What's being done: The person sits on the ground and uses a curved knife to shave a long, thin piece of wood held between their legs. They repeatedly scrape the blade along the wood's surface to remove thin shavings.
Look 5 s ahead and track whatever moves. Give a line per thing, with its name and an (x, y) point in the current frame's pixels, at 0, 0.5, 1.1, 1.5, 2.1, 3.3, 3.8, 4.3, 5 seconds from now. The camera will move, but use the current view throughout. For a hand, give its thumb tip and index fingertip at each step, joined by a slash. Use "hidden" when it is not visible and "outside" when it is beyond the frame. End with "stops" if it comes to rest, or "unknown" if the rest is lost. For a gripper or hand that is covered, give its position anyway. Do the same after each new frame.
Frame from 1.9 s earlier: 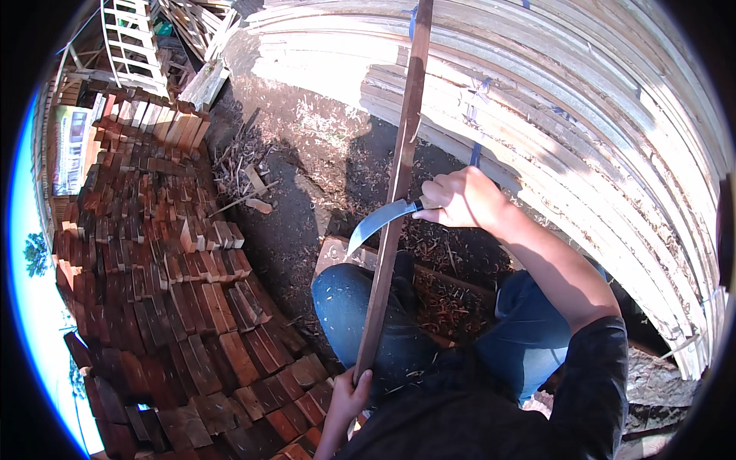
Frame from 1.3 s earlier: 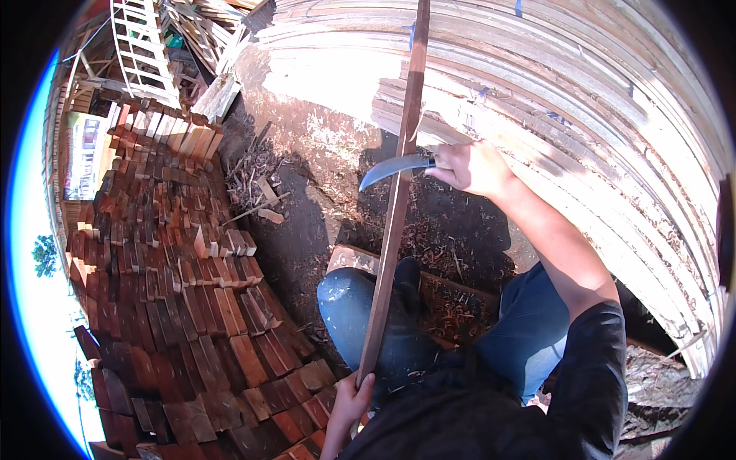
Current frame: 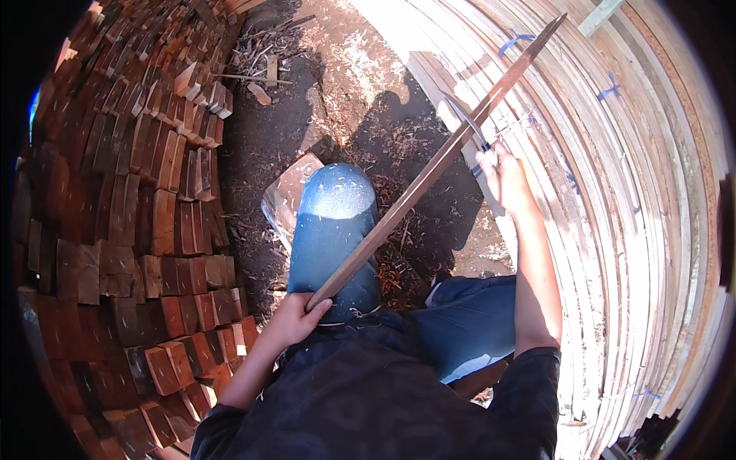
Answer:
curved knife with wooden handle: (475, 129) (427, 201) (414, 225) (435, 220) (471, 185) (437, 202) (458, 189) (475, 170) (432, 178)
long thin wooden stick: (431, 172) (414, 200) (416, 203) (413, 204) (415, 200) (412, 202) (407, 199) (393, 191) (395, 190)
left hand: (330, 303)/(317, 312) (338, 303)/(326, 305) (341, 304)/(327, 304) (340, 306)/(328, 305) (339, 306)/(329, 303) (338, 305)/(323, 305) (307, 334)/(300, 323) (294, 311)/(276, 309) (295, 306)/(280, 302)
right hand: (482, 156)/(492, 160) (439, 227)/(434, 227) (432, 242)/(433, 237) (451, 238)/(451, 236) (464, 218)/(462, 223) (443, 240)/(448, 231) (462, 235)/(462, 217) (473, 220)/(471, 206) (447, 215)/(449, 203)

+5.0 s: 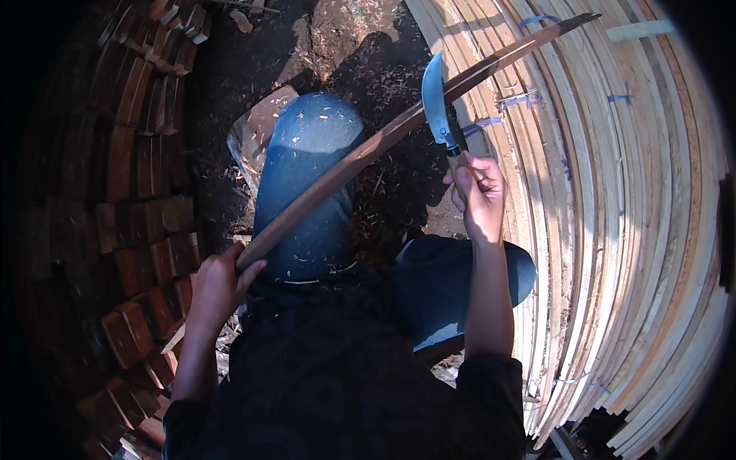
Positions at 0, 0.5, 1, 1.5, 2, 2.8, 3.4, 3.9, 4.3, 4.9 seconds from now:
curved knife with wooden handle: (442, 129) (469, 124) (461, 123) (423, 139) (375, 170) (468, 127) (420, 141) (414, 144) (445, 132) (408, 151)
right hand: (451, 174)/(455, 160) (459, 173)/(465, 162) (450, 177)/(455, 161) (444, 183)/(448, 164) (427, 193)/(433, 170) (452, 188)/(458, 170) (442, 190)/(450, 169) (446, 189)/(454, 167) (435, 196)/(440, 176) (434, 197)/(441, 175)

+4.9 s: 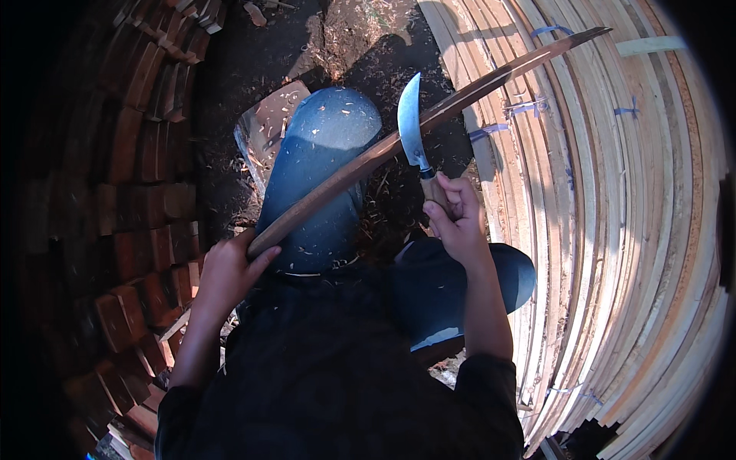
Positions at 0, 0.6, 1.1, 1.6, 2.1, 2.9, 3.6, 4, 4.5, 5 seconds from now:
curved knife with wooden handle: (415, 153) (464, 132) (442, 144) (470, 147) (487, 149) (444, 158) (499, 142) (424, 169) (430, 168) (444, 163)
long thin wooden stick: (394, 143) (393, 145) (382, 157) (382, 158) (382, 159) (382, 159) (381, 160) (382, 165) (382, 163) (390, 157)
right hand: (439, 199)/(446, 178) (459, 188)/(472, 169) (452, 191)/(465, 171) (455, 209)/(466, 194) (457, 213)/(469, 197) (450, 209)/(460, 193) (468, 202)/(480, 185) (442, 214)/(454, 192) stops

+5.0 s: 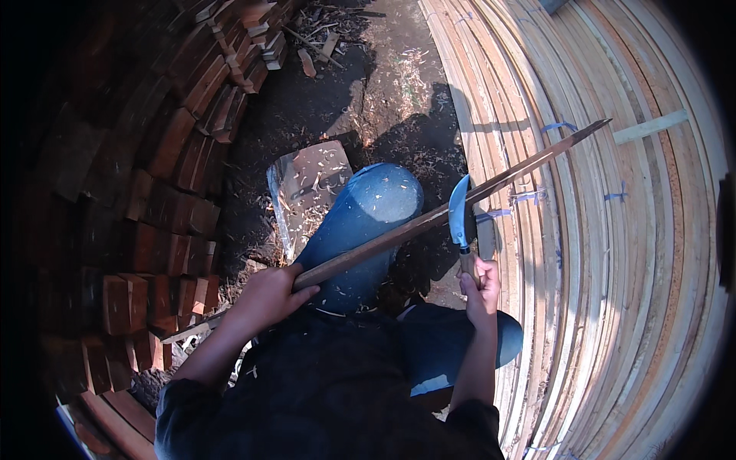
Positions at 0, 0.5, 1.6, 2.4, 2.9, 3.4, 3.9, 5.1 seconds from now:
curved knife with wooden handle: (460, 235) (476, 226) (426, 240) (447, 234) (431, 246) (401, 253) (438, 250) (422, 232)
long thin wooden stick: (423, 223) (423, 222) (416, 226) (415, 228) (411, 232) (407, 232) (406, 234) (406, 224)
left hand: (314, 289)/(297, 278) (314, 289)/(297, 278) (313, 291)/(296, 280) (313, 293)/(296, 281) (313, 295)/(297, 282) (309, 297)/(296, 280) (284, 316)/(279, 289) (261, 312)/(260, 305)
right hand: (456, 274)/(469, 260) (454, 270)/(464, 256) (432, 282)/(441, 267) (440, 278)/(451, 263) (438, 283)/(448, 269) (415, 291)/(425, 275) (432, 288)/(444, 272) (437, 273)/(450, 257)

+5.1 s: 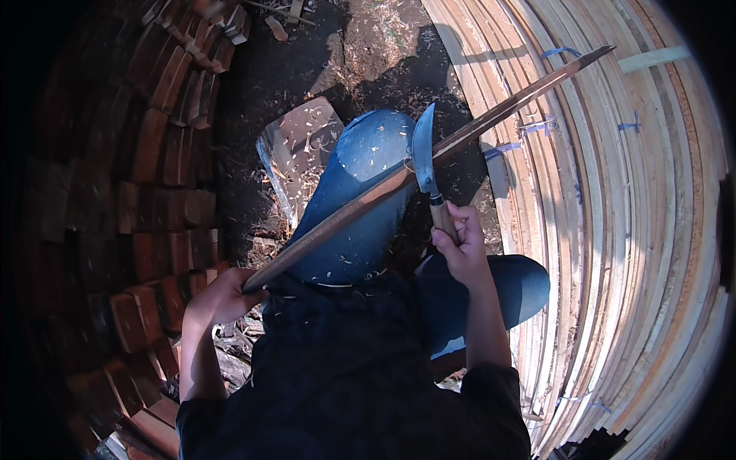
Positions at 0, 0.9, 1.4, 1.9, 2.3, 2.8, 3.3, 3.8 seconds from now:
curved knife with wooden handle: (427, 181) (489, 162) (453, 176) (440, 181) (476, 159) (482, 172) (433, 192) (406, 209)
right hand: (449, 225)/(462, 205) (465, 218)/(479, 200) (466, 225)/(479, 205) (464, 224)/(476, 205) (457, 224)/(470, 203) (457, 233)/(471, 218) (435, 244)/(450, 225) (430, 250)/(441, 231)

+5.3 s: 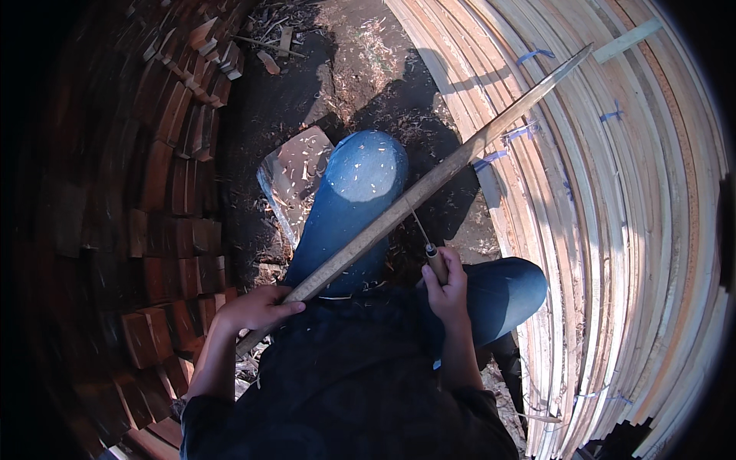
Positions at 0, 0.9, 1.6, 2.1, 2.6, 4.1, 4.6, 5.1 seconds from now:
curved knife with wooden handle: (425, 237) (412, 220) (461, 189) (506, 156) (485, 157) (507, 155) (478, 159) (508, 146)
long thin wooden stick: (422, 191) (441, 168) (437, 186) (446, 178) (446, 179) (438, 173) (430, 170) (437, 167)
left hand: (303, 307)/(295, 300) (317, 303)/(309, 290) (316, 300)/(313, 291) (313, 300)/(308, 293) (307, 306)/(299, 298) stops
right hand: (424, 268)/(432, 253) (427, 258)/(439, 243) (463, 221)/(477, 216) (498, 186)/(509, 190) (501, 176)/(513, 179) (504, 180)/(518, 186) (494, 179)/(507, 174) (509, 173)/(520, 171)

